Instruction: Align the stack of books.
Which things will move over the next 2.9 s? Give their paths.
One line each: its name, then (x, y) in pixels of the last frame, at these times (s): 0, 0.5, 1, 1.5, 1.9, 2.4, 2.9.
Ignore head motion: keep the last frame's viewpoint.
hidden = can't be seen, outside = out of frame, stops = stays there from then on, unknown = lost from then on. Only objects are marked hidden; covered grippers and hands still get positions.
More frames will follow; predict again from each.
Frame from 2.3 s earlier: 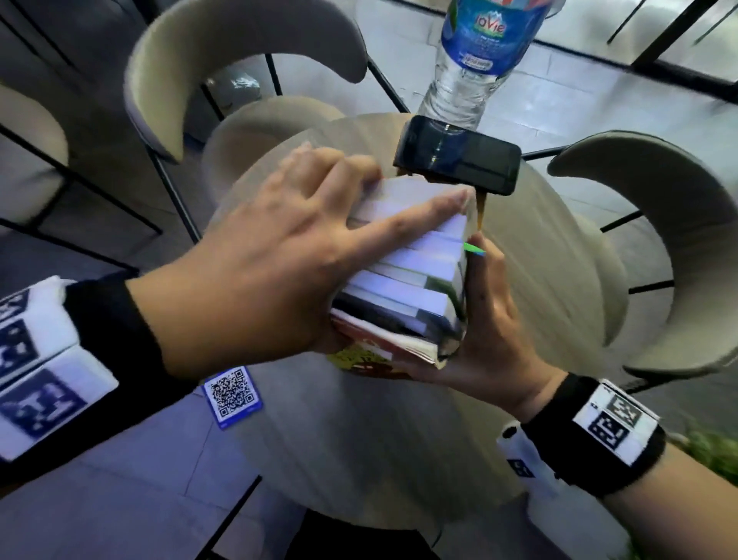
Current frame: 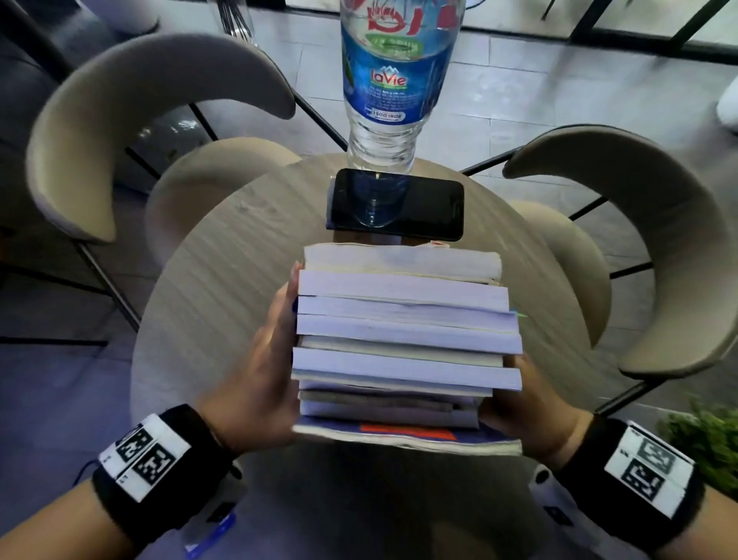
stack of books: (404, 346) (402, 332) (400, 320) (393, 326) (391, 328) (399, 324) (406, 315)

